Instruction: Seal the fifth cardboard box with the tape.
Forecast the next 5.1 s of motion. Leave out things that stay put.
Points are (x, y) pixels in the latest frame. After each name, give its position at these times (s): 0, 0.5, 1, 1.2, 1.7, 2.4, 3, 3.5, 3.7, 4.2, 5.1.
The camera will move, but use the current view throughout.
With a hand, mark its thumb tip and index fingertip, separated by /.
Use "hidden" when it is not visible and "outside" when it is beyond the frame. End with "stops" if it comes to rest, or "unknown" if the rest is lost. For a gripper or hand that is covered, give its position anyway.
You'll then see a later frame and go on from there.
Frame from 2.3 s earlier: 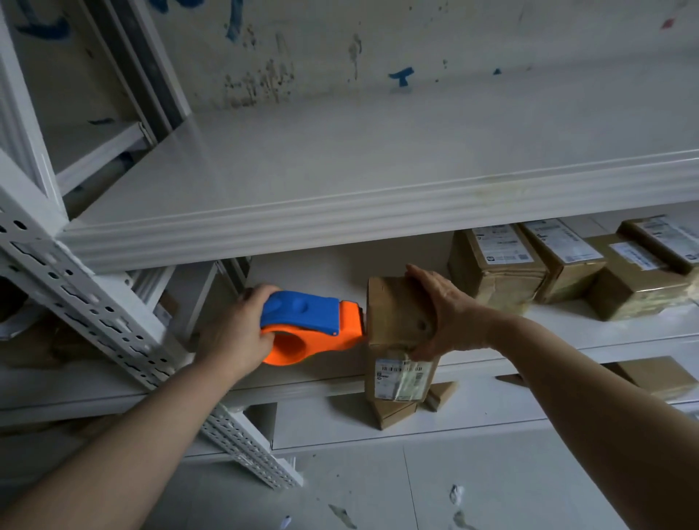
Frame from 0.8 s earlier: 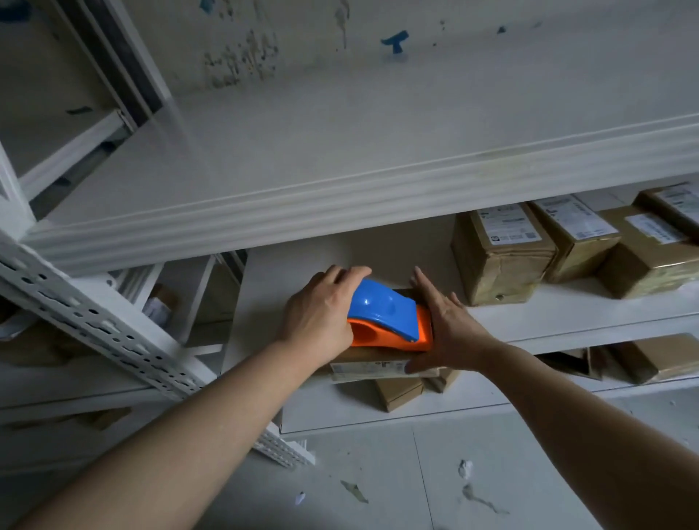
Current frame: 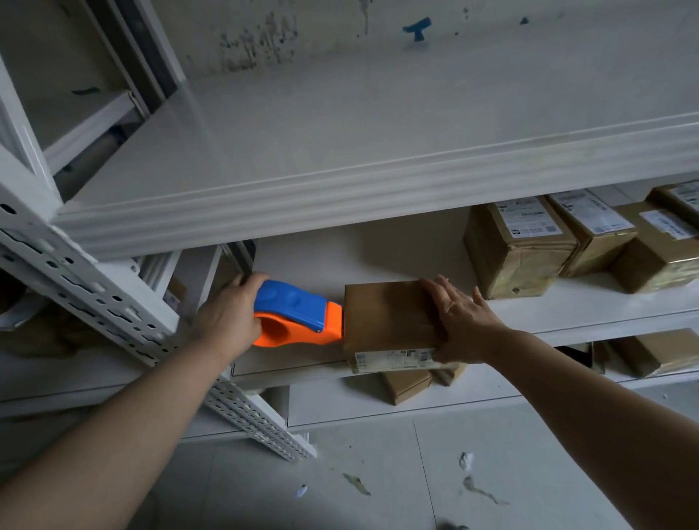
orange and blue tape dispenser: (293, 314) (301, 321) (312, 321) (344, 285) (395, 279) (339, 299) (383, 309) (407, 301) (313, 300) (300, 309) (320, 330)
small cardboard box with barcode label: (395, 326) (409, 321) (415, 312) (413, 302) (438, 324) (435, 316) (398, 335) (412, 341) (408, 323) (402, 324) (456, 317)
left hand: (254, 316)/(265, 275) (263, 323)/(271, 284) (269, 333)/(275, 285) (291, 302)/(300, 245) (339, 282)/(357, 227) (298, 308)/(308, 262) (337, 312)/(352, 258) (356, 297)/(384, 249) (270, 300)/(289, 256) (261, 311)/(279, 273) (287, 344)/(314, 291)
right hand: (424, 354)/(419, 273) (375, 379)/(365, 295) (378, 354)/(364, 253) (402, 338)/(420, 221) (430, 333)/(439, 223) (407, 355)/(403, 250) (435, 356)/(441, 263) (423, 353)/(437, 256) (429, 350)/(432, 262) (402, 355)/(395, 274) (386, 348)/(384, 275)

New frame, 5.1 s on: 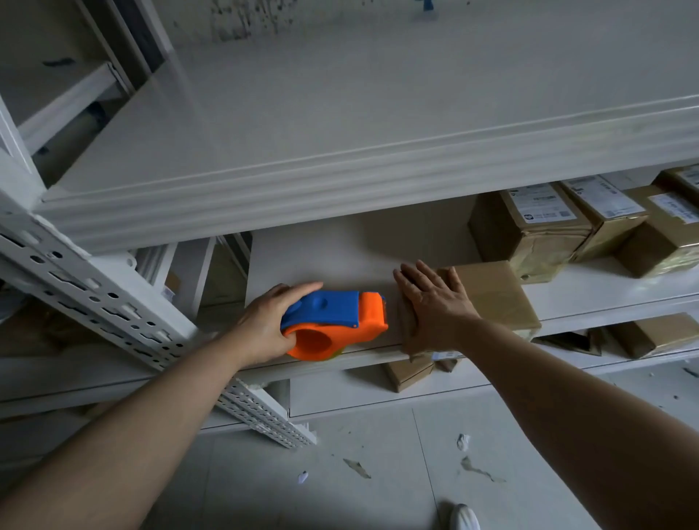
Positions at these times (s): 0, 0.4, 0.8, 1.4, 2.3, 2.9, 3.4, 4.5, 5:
orange and blue tape dispenser: (330, 322) (356, 318) (334, 299) (353, 310) stops
small cardboard box with barcode label: (470, 306) (470, 308) (470, 308) (463, 307) (465, 307) (457, 310) (457, 308) (453, 283) (438, 259)
left hand: (294, 337)/(321, 282) (309, 298)/(360, 269) (299, 306)/(315, 256) (329, 339)/(360, 292) (420, 301)/(403, 308) (416, 282)/(400, 301) (423, 273)/(403, 289) (453, 319)/(424, 264) (409, 276)/(416, 240)
right hand: (397, 339)/(394, 264) (419, 346)/(403, 268) (416, 343)/(406, 264) (410, 339)/(403, 263) (482, 300)/(485, 303) (489, 272)/(489, 297) (483, 284)/(488, 303) (485, 288)/(474, 275) (469, 261)/(454, 253)

